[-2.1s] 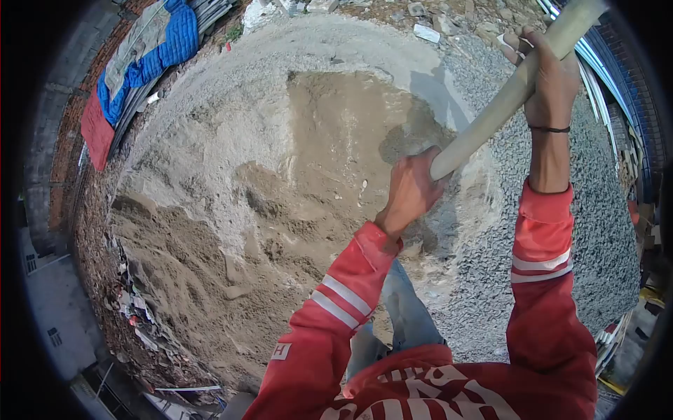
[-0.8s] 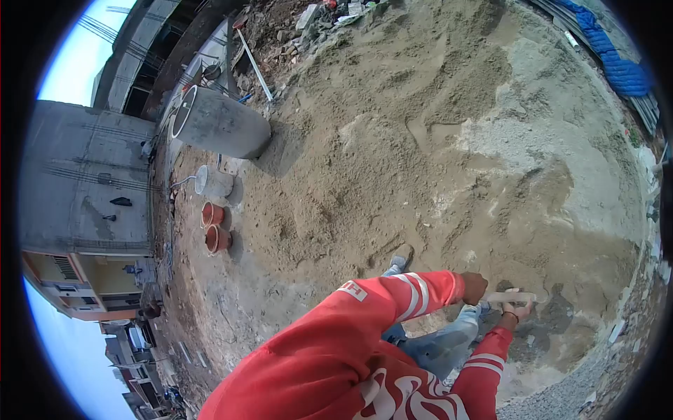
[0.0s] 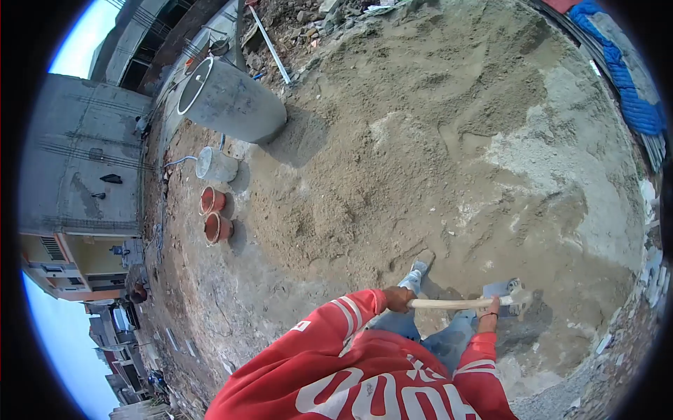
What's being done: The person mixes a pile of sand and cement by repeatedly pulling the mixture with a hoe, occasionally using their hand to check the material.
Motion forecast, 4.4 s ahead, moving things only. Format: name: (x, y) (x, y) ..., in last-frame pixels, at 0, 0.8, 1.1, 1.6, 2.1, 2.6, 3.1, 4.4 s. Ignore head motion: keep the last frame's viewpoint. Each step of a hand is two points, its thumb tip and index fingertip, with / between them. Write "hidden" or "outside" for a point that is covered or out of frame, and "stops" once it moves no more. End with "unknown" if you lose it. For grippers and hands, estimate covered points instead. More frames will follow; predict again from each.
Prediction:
wooden-handled hoe: (471, 303) (553, 340) (539, 334) (441, 308) (364, 302) (585, 406) (537, 379) (385, 299)
left hand: (406, 309)/(413, 301) (522, 348)/(524, 342) (527, 345)/(524, 337) (381, 317)/(385, 308) (292, 310)/(293, 305) (552, 393)/(555, 387) (513, 380)/(516, 372) (328, 302)/(326, 294)
right hand: (495, 289)/(489, 292) (538, 337)/(533, 338) (525, 325)/(523, 325) (468, 292)/(461, 294) (382, 290)/(379, 291) (591, 400)/(590, 401) (522, 367)/(516, 369) (416, 289)/(412, 288)

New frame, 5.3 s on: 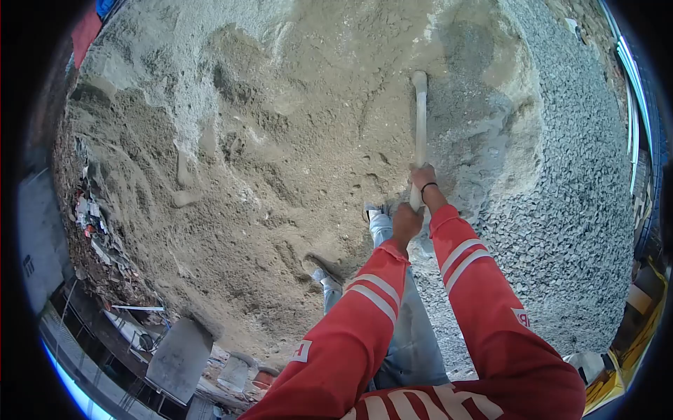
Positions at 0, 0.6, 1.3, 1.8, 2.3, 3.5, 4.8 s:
wooden-handled hoe: (422, 136) (340, 257) (296, 347) (334, 120) (416, 193) (250, 313) (218, 208)
left hand: (421, 206)/(408, 204) (336, 312)/(333, 305) (309, 391)/(306, 388) (382, 203)/(382, 201) (449, 244)/(449, 252) (286, 367)/(284, 362) (237, 248)/(241, 247)
right hand: (410, 161)/(416, 164) (341, 223)/(345, 227) (284, 330)/(289, 326) (338, 155)/(352, 143) (418, 209)/(430, 210) (240, 325)/(244, 321) (224, 208)/(229, 205)

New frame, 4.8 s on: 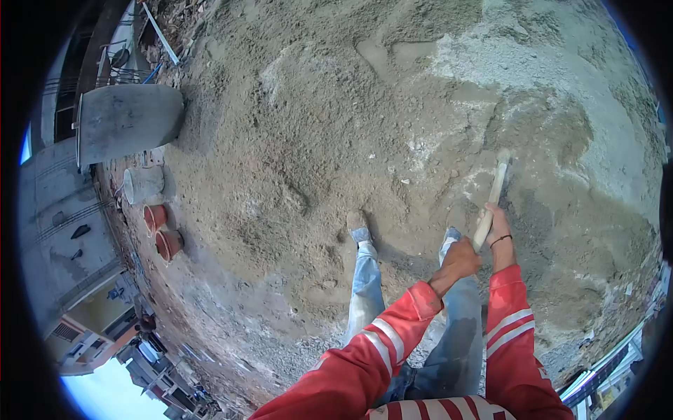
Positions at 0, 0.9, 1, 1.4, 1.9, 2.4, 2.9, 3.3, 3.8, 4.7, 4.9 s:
wooden-handled hoe: (493, 202) (334, 245) (399, 232) (538, 220) (528, 226) (529, 223) (529, 225) (529, 224) (528, 227) (517, 228) (514, 223)
sand-covered rock: hidden hidden hidden hidden hidden hidden (482, 132) (481, 136) (480, 118) hidden hidden
left hand: (473, 252)/(461, 244) (282, 311)/(276, 305) (323, 284)/(325, 285) (487, 154)/(486, 146) (482, 149)/(488, 140) (485, 138)/(488, 128) (486, 143)/(487, 126) (488, 144)/(485, 130) (484, 116)/(478, 106) outside outside
right hand: (486, 200)/(485, 202) (338, 224)/(341, 226) (404, 200)/(407, 203) (532, 216)/(533, 216) (525, 229)/(528, 230) (526, 227)/(529, 228) (525, 229)/(529, 230) (526, 228)/(528, 229) (526, 228)/(527, 229) (516, 245)/(523, 243) (513, 245)/(522, 242)

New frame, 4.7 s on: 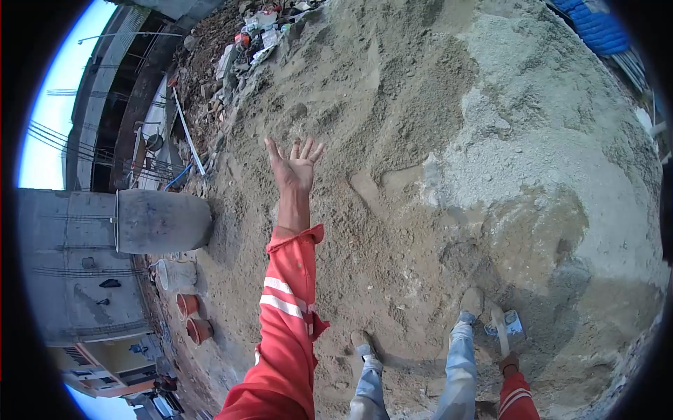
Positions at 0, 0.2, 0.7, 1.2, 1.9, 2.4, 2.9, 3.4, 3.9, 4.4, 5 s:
wooden-handled hoe: (504, 341) (499, 338) (514, 185) (469, 247) (287, 383) (353, 349) (545, 161) (524, 228) (363, 348) (335, 342) (437, 210)
left hand: (267, 138)/(282, 145) (299, 99)/(295, 87) (515, 266)/(510, 269) (465, 309)/(458, 309) (257, 414)/(258, 408) (325, 403)/(327, 396) (549, 226)/(546, 219) (526, 278)/(522, 279) (323, 394)/(326, 385) (317, 403)/(317, 398) (460, 244)/(464, 244)
right hand: (500, 358)/(510, 354) (495, 360)/(506, 354) (504, 194)/(513, 193) (466, 250)/(467, 253) (295, 363)/(298, 364) (352, 328)/(359, 327) (531, 173)/(540, 170) (518, 244)/(518, 249) (379, 314)/(382, 318) (324, 343)/(333, 340) (441, 228)/(450, 211)

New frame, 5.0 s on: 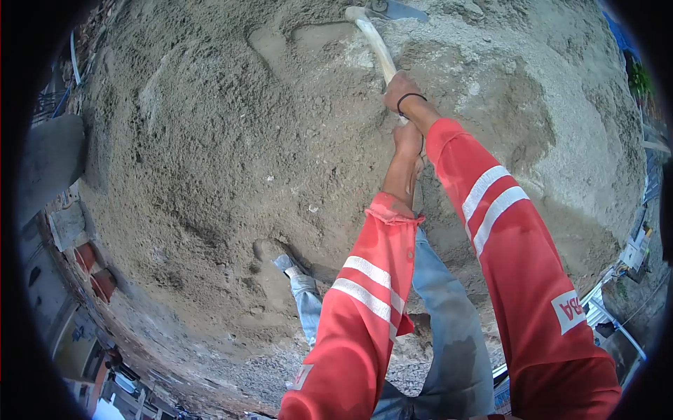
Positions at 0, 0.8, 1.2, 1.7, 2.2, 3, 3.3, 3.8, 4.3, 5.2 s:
wooden-handled hoe: (386, 63) (343, 213) (240, 282) (203, 347) (220, 118) (304, 190) (310, 250) (263, 281) (201, 353) (417, 181)
left hand: (420, 113)/(424, 116) (383, 278)/(387, 278) (261, 338)/(267, 335) (223, 404)/(219, 402) (286, 212)/(287, 211) (351, 253)/(353, 252) (354, 318)/(355, 317) (280, 334)/(284, 330) (207, 404)/(203, 399) (421, 260)/(424, 255)
right hand: (389, 88)/(402, 71) (353, 251)/(368, 226) (234, 267)/(243, 268) (191, 345)/(195, 344) (224, 139)/(236, 116) (321, 231)/(333, 203) (321, 296)/(337, 273) (263, 287)/(270, 287) (192, 343)/(195, 341) (411, 206)/(425, 196)

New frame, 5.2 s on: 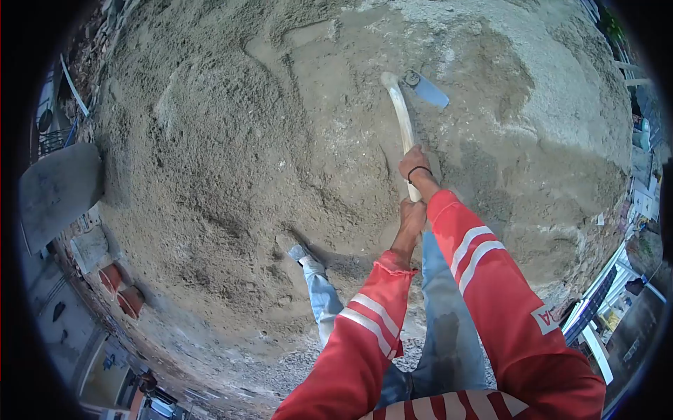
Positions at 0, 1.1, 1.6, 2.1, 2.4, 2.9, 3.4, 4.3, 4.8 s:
wooden-handled hoe: (406, 131) (271, 293) (364, 99) (352, 168) (332, 234) (320, 240) (251, 269) (352, 251) (230, 284)
left hand: (424, 200)/(427, 197) (277, 377)/(272, 377) (379, 195)/(380, 195) (384, 237)/(382, 235) (369, 295)/(368, 291) (333, 296)/(334, 298) (264, 352)/(257, 347) (350, 310)/(342, 305) (226, 324)/(224, 318)
right hand: (406, 154)/(417, 145) (256, 314)/(260, 313) (355, 141)/(373, 132) (358, 203)/(369, 187) (340, 268)/(351, 251) (318, 254)/(323, 253) (240, 297)/(246, 296) (343, 265)/(347, 267) (238, 274)/(241, 280)

